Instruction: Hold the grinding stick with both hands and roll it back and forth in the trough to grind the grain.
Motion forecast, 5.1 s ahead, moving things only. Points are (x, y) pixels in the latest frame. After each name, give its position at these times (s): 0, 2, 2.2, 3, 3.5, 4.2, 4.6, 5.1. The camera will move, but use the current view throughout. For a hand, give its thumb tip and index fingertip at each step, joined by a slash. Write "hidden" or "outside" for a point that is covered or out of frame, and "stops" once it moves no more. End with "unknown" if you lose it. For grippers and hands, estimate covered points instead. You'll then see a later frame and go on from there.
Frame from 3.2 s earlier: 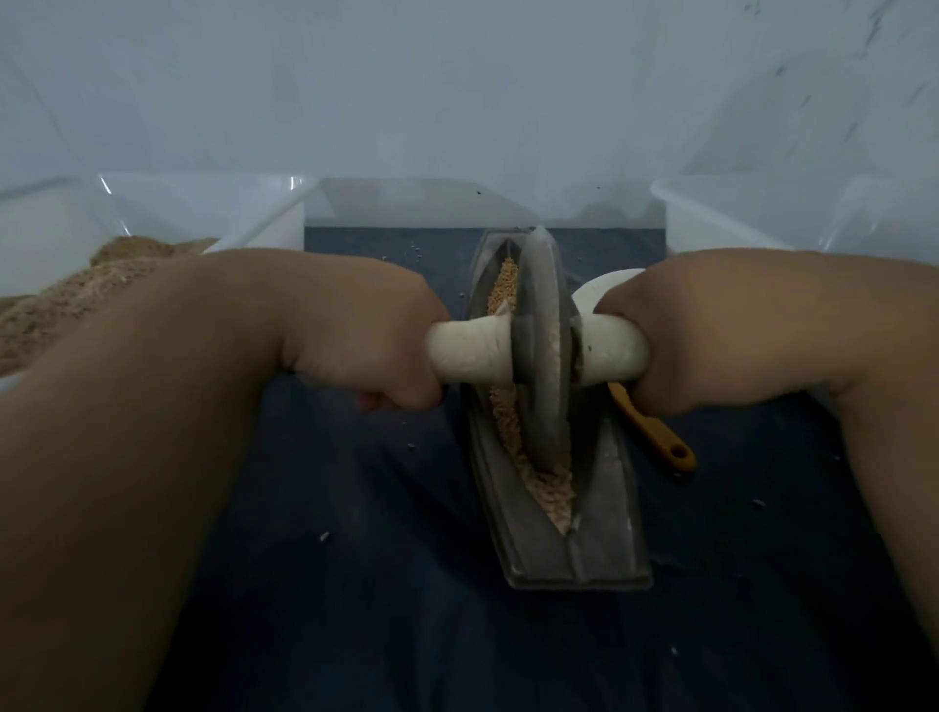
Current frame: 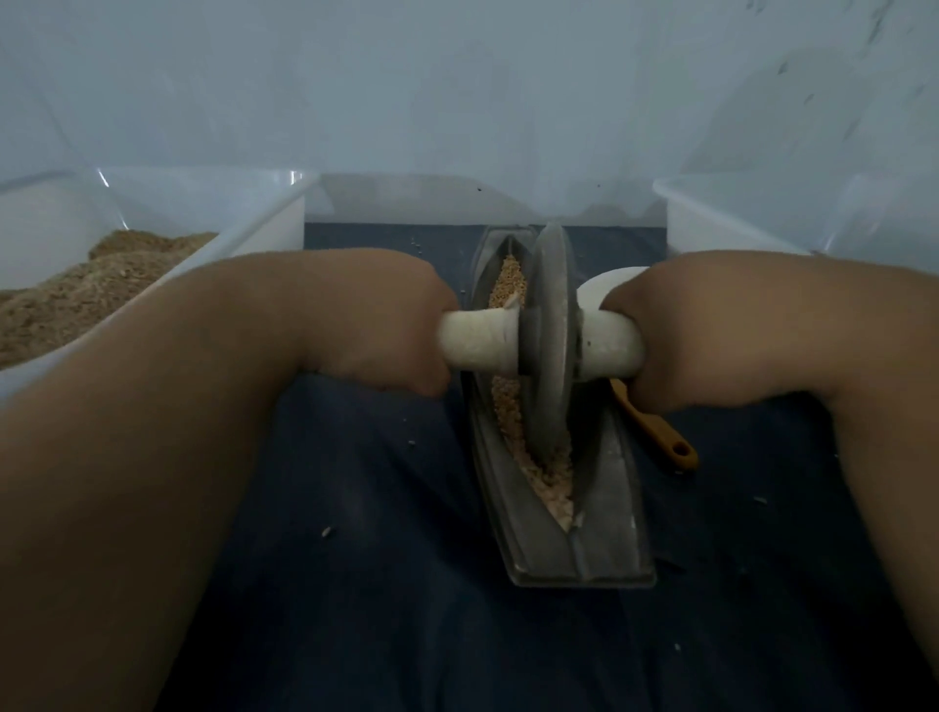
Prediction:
metal grinding wheel with white handles: (549, 342) (557, 359) (545, 332) (551, 360) (530, 270) (547, 351) (527, 268) (559, 359)
right hand: (611, 386)/(617, 363) (660, 413)/(646, 383) (620, 384)/(605, 356) (648, 383)/(589, 364) (581, 291)/(573, 274) (635, 377)/(570, 356) (581, 285)/(563, 230) (654, 382)/(587, 374)

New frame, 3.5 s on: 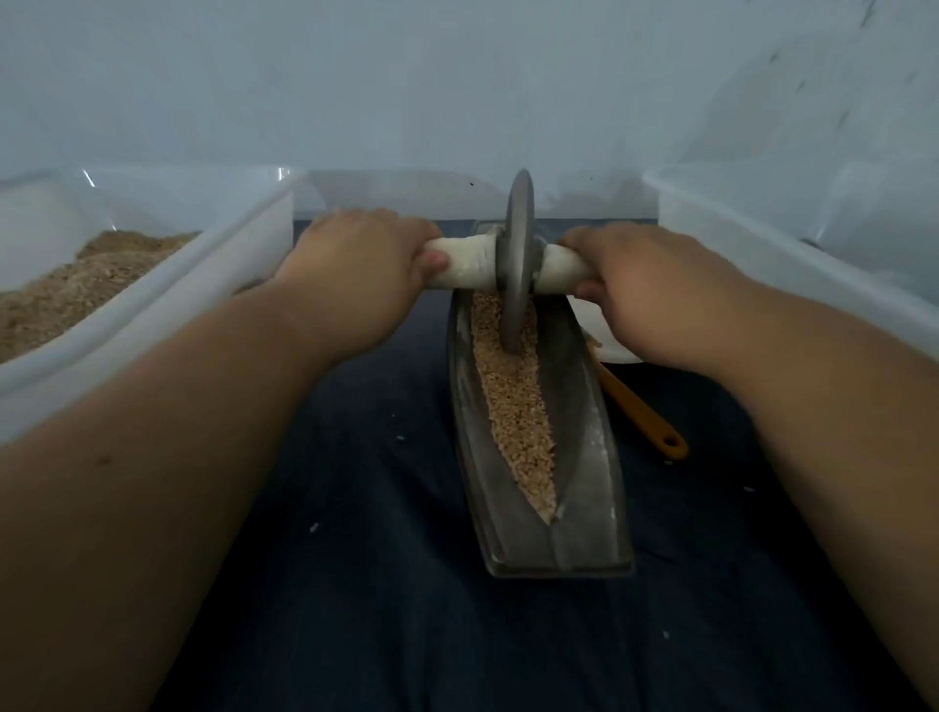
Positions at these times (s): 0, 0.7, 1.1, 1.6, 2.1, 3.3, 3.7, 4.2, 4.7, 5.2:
metal grinding wheel with white handles: (518, 263) (532, 343) (515, 261) (542, 351) (515, 267) (512, 266) (530, 349) (516, 284) (524, 327) (515, 301)
left hand: (441, 245)/(437, 249) (429, 360)/(385, 359) (445, 274)/(416, 240) (446, 360)/(392, 363) (442, 249)/(421, 265) (429, 281)/(416, 244) (422, 414)/(388, 354) (440, 310)/(414, 271) (436, 384)/(394, 338) (439, 335)/(414, 301)
right hand: (569, 283)/(561, 267) (618, 368)/(556, 348) (570, 278)/(551, 223) (633, 372)/(572, 366) (565, 285)/(545, 214) (560, 278)/(545, 216) (603, 363)/(543, 334) (561, 301)/(528, 248) (586, 342)/(526, 295) (561, 315)/(532, 288)

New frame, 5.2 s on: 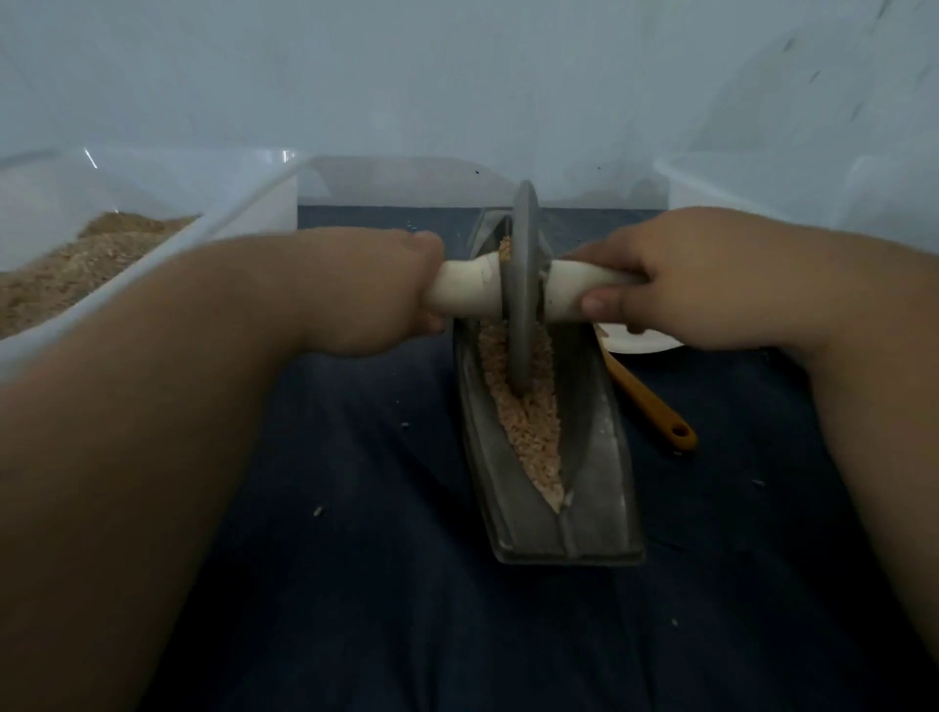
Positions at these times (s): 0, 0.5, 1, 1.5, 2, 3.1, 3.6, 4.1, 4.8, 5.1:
metal grinding wheel with white handles: (524, 288) (523, 287) (529, 301) (521, 273) (535, 307) (522, 283) (524, 287) (530, 304) (541, 328) (544, 312)
left hand: (446, 321)/(421, 286) (452, 328)/(415, 284) (462, 312)/(417, 311) (458, 299)/(429, 274) (470, 312)/(420, 316) (461, 292)/(433, 287) (460, 310)/(430, 287) (462, 316)/(423, 312) (459, 353)/(408, 338) (472, 322)/(437, 322)
right hand: (571, 302)/(542, 274) (567, 307)/(539, 245) (582, 313)/(544, 294) (562, 301)/(538, 246) (581, 330)/(536, 286) (564, 290)/(529, 247) (566, 299)/(533, 244) (577, 305)/(540, 294) (621, 324)/(537, 300) (592, 315)/(540, 289)

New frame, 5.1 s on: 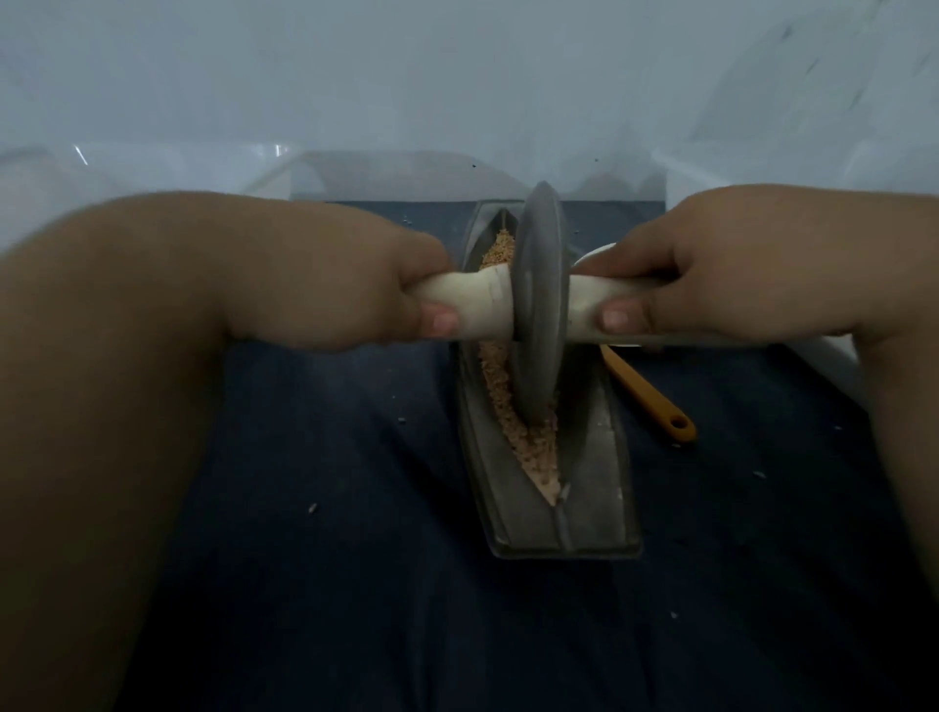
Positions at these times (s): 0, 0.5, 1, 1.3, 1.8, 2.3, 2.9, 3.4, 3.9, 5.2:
metal grinding wheel with white handles: (540, 304) (523, 277) (539, 310) (520, 269) (534, 319) (522, 266) (523, 288) (520, 275) (524, 290) (521, 262)
left hand: (468, 315)/(432, 316) (464, 304)/(434, 279) (462, 320)/(425, 320) (457, 280)/(424, 281) (455, 385)/(431, 343) (434, 319)/(405, 278) (431, 349)/(415, 303) (433, 333)/(402, 289) (446, 343)/(423, 309) (456, 289)/(432, 267)
right hand: (589, 307)/(536, 281) (563, 303)/(543, 249) (601, 319)/(546, 295) (570, 282)/(541, 233) (634, 331)/(568, 312) (587, 298)/(569, 252) (573, 309)/(551, 274) (557, 260)/(537, 260) (559, 305)/(524, 260) (553, 286)/(535, 207)

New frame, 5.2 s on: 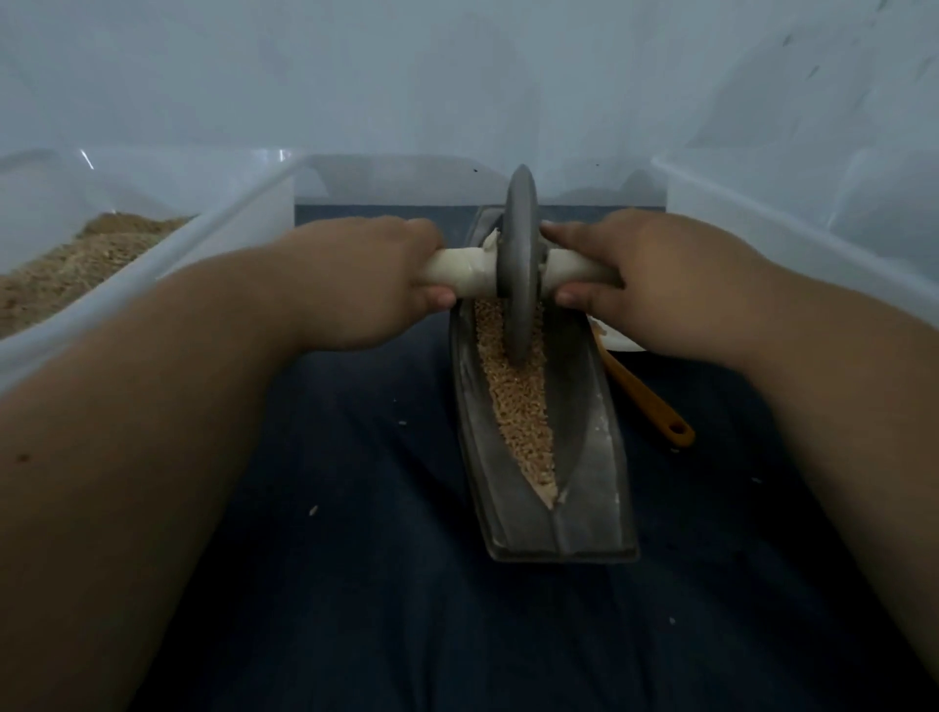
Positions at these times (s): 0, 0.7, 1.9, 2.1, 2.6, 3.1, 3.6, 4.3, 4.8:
metal grinding wheel with white handles: (521, 267) (523, 257) (521, 277) (538, 328) (516, 257) (539, 317) (522, 238) (533, 327) (526, 225)
left hand: (457, 294)/(433, 272) (442, 257)/(441, 254) (453, 321)/(436, 294) (434, 359)/(430, 355) (442, 277)/(442, 260) (480, 339)/(409, 358) (442, 235)/(424, 204) (420, 374)/(393, 364) (430, 225)/(413, 172)
right hand: (553, 292)/(535, 213) (567, 263)/(548, 202) (561, 280)/(536, 232) (624, 306)/(535, 300) (563, 280)/(537, 206) (617, 325)/(536, 282) (580, 262)/(579, 218) unknown

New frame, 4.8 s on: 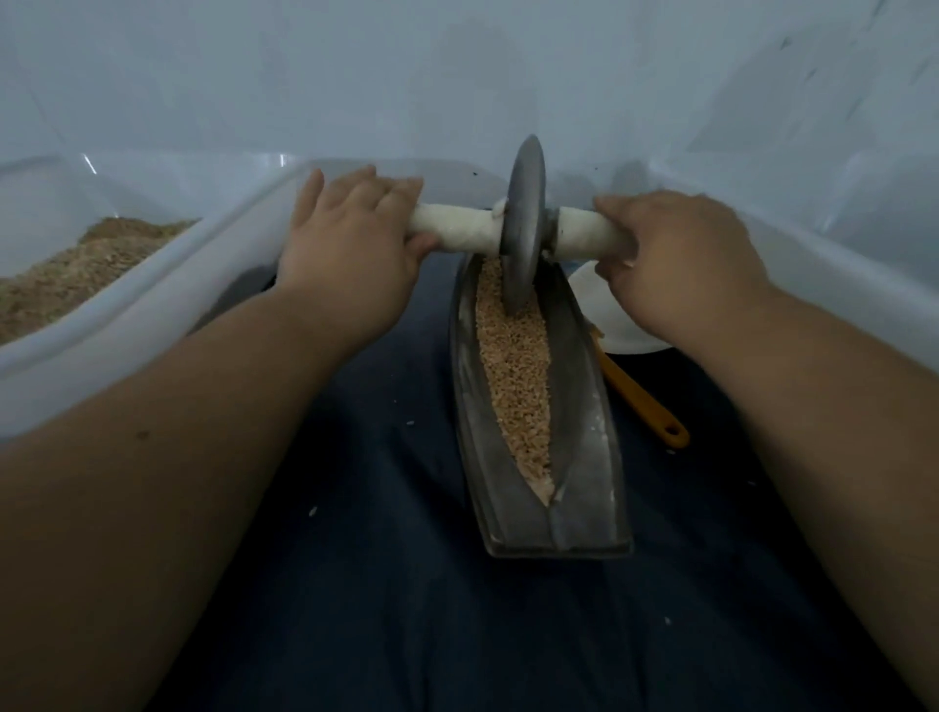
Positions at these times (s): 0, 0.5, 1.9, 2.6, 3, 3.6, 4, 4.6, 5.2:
metal grinding wheel with white handles: (524, 229) (506, 330) (491, 237) (532, 303) (515, 258) (524, 292) (519, 283) (520, 268) (540, 344)
left hand: (429, 229)/(412, 176) (379, 412)/(362, 375) (407, 296)/(411, 216) (420, 341)/(409, 311) (427, 269)/(417, 249) (431, 316)/(421, 290) (438, 293)/(422, 276) (440, 263)/(433, 245) (409, 388)/(387, 386)
right hand: (605, 258)/(597, 200) (651, 324)/(573, 254) (598, 265)/(584, 182) (621, 343)/(628, 321) (599, 281)/(610, 260) (602, 304)/(607, 293) (595, 311)/(597, 293) (607, 278)/(608, 267) (650, 392)/(636, 368)

